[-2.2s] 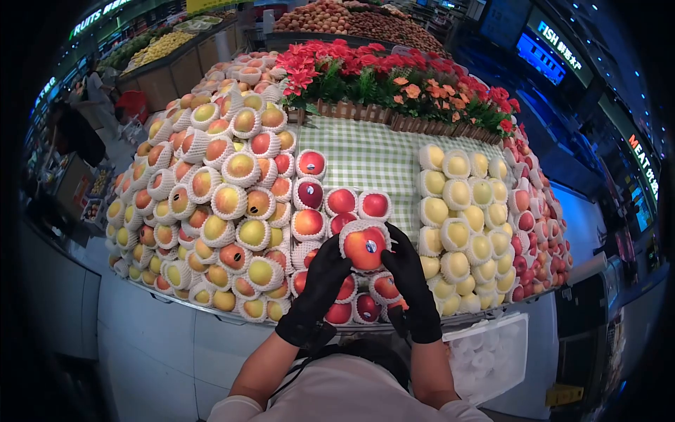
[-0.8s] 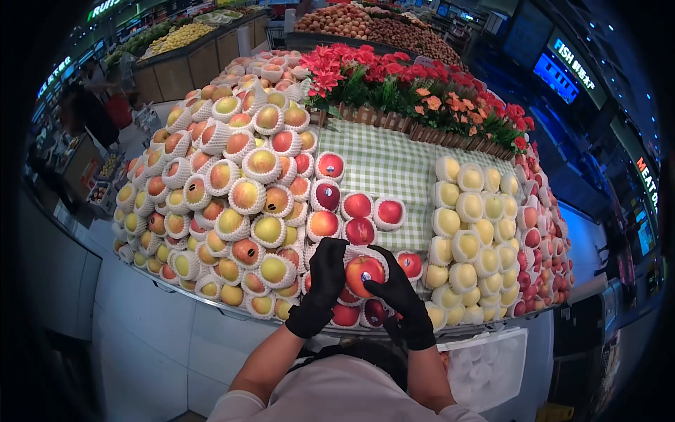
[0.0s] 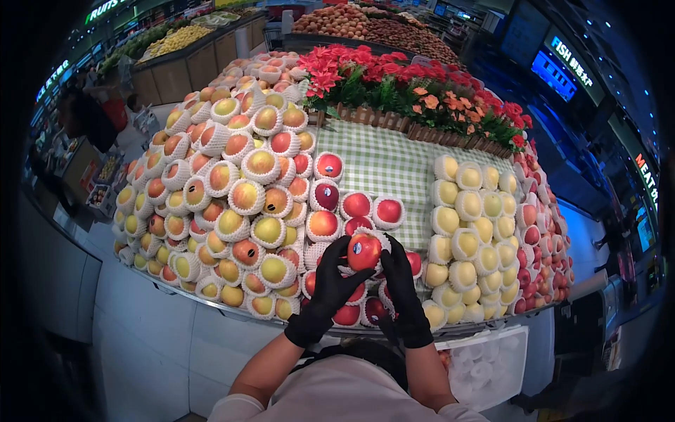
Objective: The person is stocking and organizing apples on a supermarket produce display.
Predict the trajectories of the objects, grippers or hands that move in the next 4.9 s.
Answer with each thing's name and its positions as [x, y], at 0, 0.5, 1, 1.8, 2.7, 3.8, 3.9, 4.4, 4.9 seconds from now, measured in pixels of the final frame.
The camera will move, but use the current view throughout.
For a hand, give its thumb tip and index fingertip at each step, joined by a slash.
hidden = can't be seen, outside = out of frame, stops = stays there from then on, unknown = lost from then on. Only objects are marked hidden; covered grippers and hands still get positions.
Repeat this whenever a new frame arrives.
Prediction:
red apple with blue sticker: [364, 251] [369, 256] [364, 253] [366, 252] [373, 258] [356, 249] [357, 250] [341, 259] [327, 265]
white foam net sleeve: [368, 247] [377, 253] [371, 250] [373, 249] [381, 259] [392, 255] [388, 255] [386, 265] [372, 282]
left hand: [372, 273]/[351, 240] [377, 273]/[360, 240] [376, 272]/[355, 238] [377, 276]/[350, 239] [374, 276]/[359, 244] [355, 256]/[357, 243] [362, 262]/[361, 249] [336, 261]/[346, 253] [321, 263]/[336, 264]
right hand: [380, 253]/[385, 236] [390, 251]/[386, 240] [387, 251]/[381, 240] [390, 255]/[380, 245] [397, 252]/[383, 246] [396, 253]/[391, 245] [392, 254]/[387, 246] [397, 260]/[390, 254] [383, 282]/[376, 284]

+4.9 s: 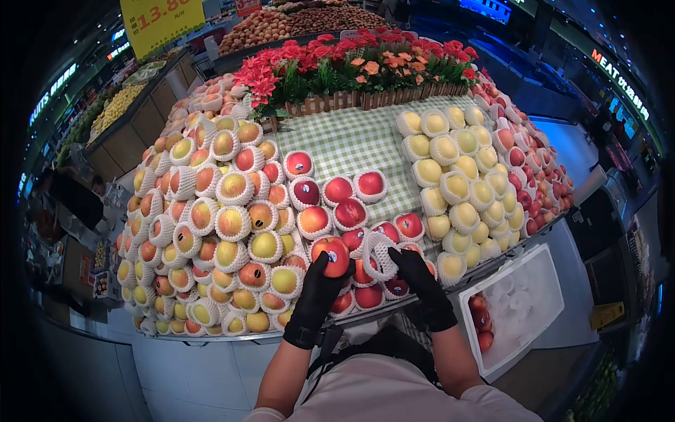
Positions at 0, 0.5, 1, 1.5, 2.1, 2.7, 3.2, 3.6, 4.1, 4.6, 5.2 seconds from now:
red apple with blue sticker: [330, 256] [338, 262] [342, 265] [378, 266] [448, 281] [472, 292] [488, 304] [503, 322] [519, 318] [495, 299] [474, 295]
white foam net sleeve: [380, 255] [392, 276] [414, 273] [449, 291] [505, 308] [513, 329] [536, 325] [536, 325] hidden hidden hidden
left hand: [323, 256]/[339, 252] [359, 276]/[347, 258] [365, 284]/[345, 255] [399, 284]/[381, 254] [462, 288]/[455, 277] [473, 278]/[481, 295] [497, 322]/[497, 304] [517, 326]/[511, 320] [503, 312]/[500, 308] [482, 304]/[482, 303] [470, 308]/[471, 303]
right hand: [390, 252]/[384, 256] [401, 267]/[398, 269] [420, 277]/[420, 277] [457, 288]/[459, 289] [507, 315]/[504, 319] [517, 336]/[516, 339] [533, 322]/[532, 320] [515, 327]/[510, 316] [522, 319]/[526, 308] [493, 302]/[503, 294] [470, 298]/[482, 292]

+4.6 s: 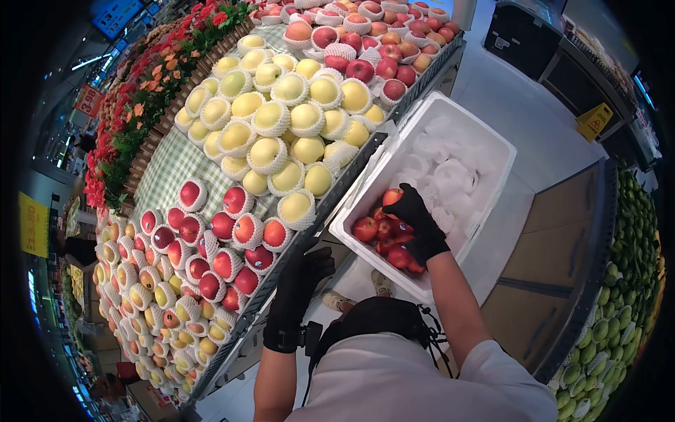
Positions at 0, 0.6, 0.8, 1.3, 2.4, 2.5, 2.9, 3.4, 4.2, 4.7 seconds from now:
red apple with blue sticker: [393, 200] [378, 205] [378, 208] [379, 209] [379, 209] [379, 209] hidden hidden hidden hidden
left hand: [301, 251]/[317, 242] [288, 262]/[300, 251] [286, 260]/[299, 250] [274, 253]/[293, 248] [229, 288]/[243, 279] [225, 292]/[236, 284] [205, 303]/[213, 301] [189, 313]/[191, 307] [181, 306]/[186, 298] [176, 301]/[181, 291]
right hand: [385, 209]/[401, 188] [366, 214]/[385, 196] [373, 207]/[382, 196] [410, 197]/[407, 189] [362, 200]/[370, 209] [351, 197]/[362, 210] [321, 208]/[319, 203] [264, 230]/[262, 221] [231, 238]/[230, 224] [210, 223]/[190, 192]

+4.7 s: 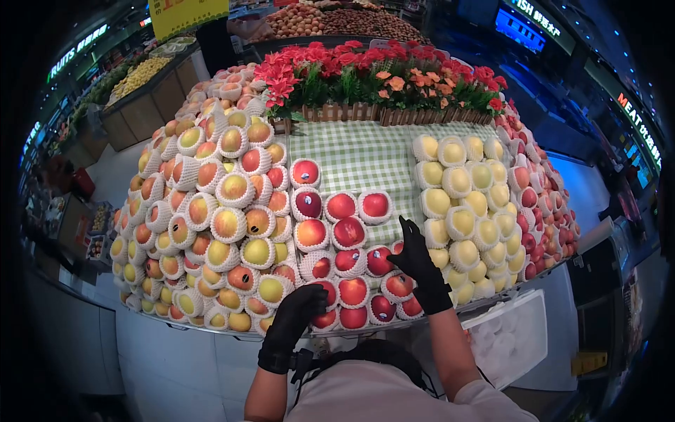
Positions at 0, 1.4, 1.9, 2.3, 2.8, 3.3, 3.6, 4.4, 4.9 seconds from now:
red and yellow apple: [376, 205] [376, 231] [358, 261] [358, 267] [356, 275] [355, 272] [360, 264] [365, 265] [368, 264]
white foam net sleeve: [376, 207] [368, 230] [358, 259] [358, 264] [356, 271] [355, 270] [360, 264] [365, 263] [369, 263]
left hand: [307, 294]/[317, 289] [322, 266]/[335, 251] [346, 265]/[349, 246] [337, 265]/[349, 250] [328, 258]/[351, 253] [333, 260]/[350, 252] [352, 270]/[355, 254] [356, 274]/[356, 259] [350, 258]/[367, 251]
right hand: [389, 257]/[402, 219] [370, 255]/[378, 212] [367, 278]/[377, 234] [377, 267]/[380, 242] [377, 265]/[373, 254] [381, 264]/[370, 257] [387, 255]/[370, 257] [387, 261]/[374, 252] [392, 262]/[380, 255]

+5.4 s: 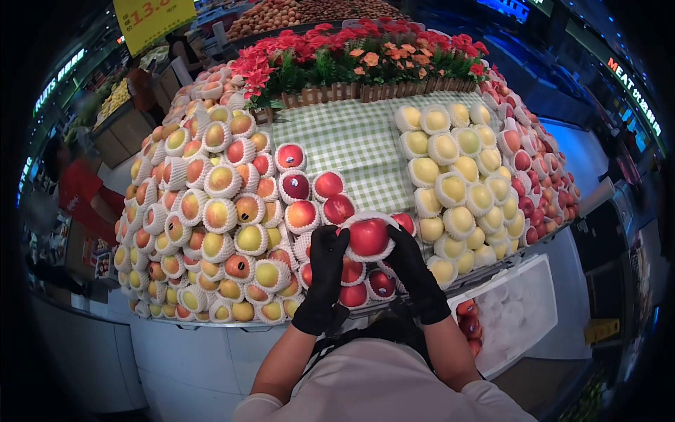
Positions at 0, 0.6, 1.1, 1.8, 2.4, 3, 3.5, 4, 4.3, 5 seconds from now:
red and yellow apple: [368, 236] [355, 236] [342, 239] [345, 242] [333, 233] [329, 233] [333, 246] [315, 252] [309, 260] [328, 282]
white foam net sleeve: [368, 236] [372, 229] [379, 232] [381, 229] [381, 228] [383, 229] [383, 225] [377, 235] [374, 245] [364, 255]
left hand: [343, 235]/[337, 226] [359, 244]/[348, 224] [335, 240]/[346, 232] [362, 270]/[344, 218] [323, 231]/[341, 223] [341, 256]/[346, 235] [351, 269]/[331, 228] [337, 272]/[309, 235] [327, 281]/[310, 245] [339, 306]/[330, 264]
right hand: [391, 228]/[378, 223] [373, 233]/[382, 223] [383, 226]/[387, 221] [391, 223]/[390, 221] [395, 218]/[389, 217] [397, 222]/[391, 221] [388, 230]/[397, 216] [382, 239]/[388, 228] [378, 248]/[392, 234] [360, 273]/[383, 252]

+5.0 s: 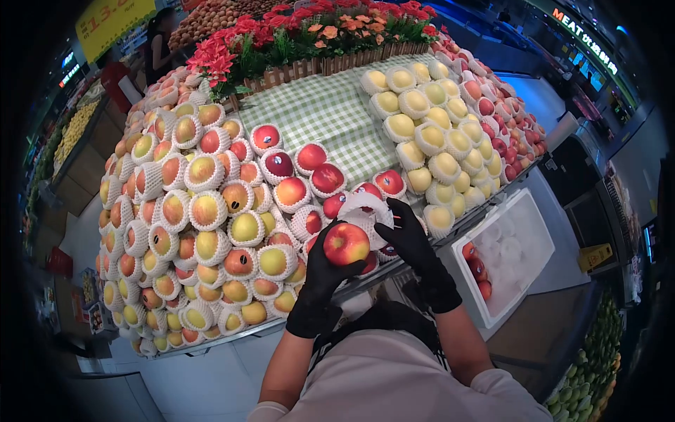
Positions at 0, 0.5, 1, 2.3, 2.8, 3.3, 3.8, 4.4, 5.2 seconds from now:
red and yellow apple: [346, 245] [378, 237] [443, 226] [502, 250] [510, 263] [517, 259] [492, 263] [469, 269] [476, 270]
white foam net sleeve: [365, 216] [397, 217] [452, 243] [516, 247] stops
left hand: [365, 265]/[342, 226] [390, 256]/[373, 221] [451, 240]/[435, 213] [506, 268]/[496, 240] [513, 280]/[505, 250] [500, 268]/[494, 243] [476, 255]/[471, 246] [467, 251]/[464, 247] [469, 251]/[466, 248]
right hand: [375, 228]/[388, 204] [423, 222]/[425, 217] [484, 239]/[483, 235] [530, 257]/[526, 254] [513, 274]/[507, 249] [515, 268]/[513, 251] [486, 270]/[490, 261] [464, 282]/[467, 258] [488, 268]/[483, 259]

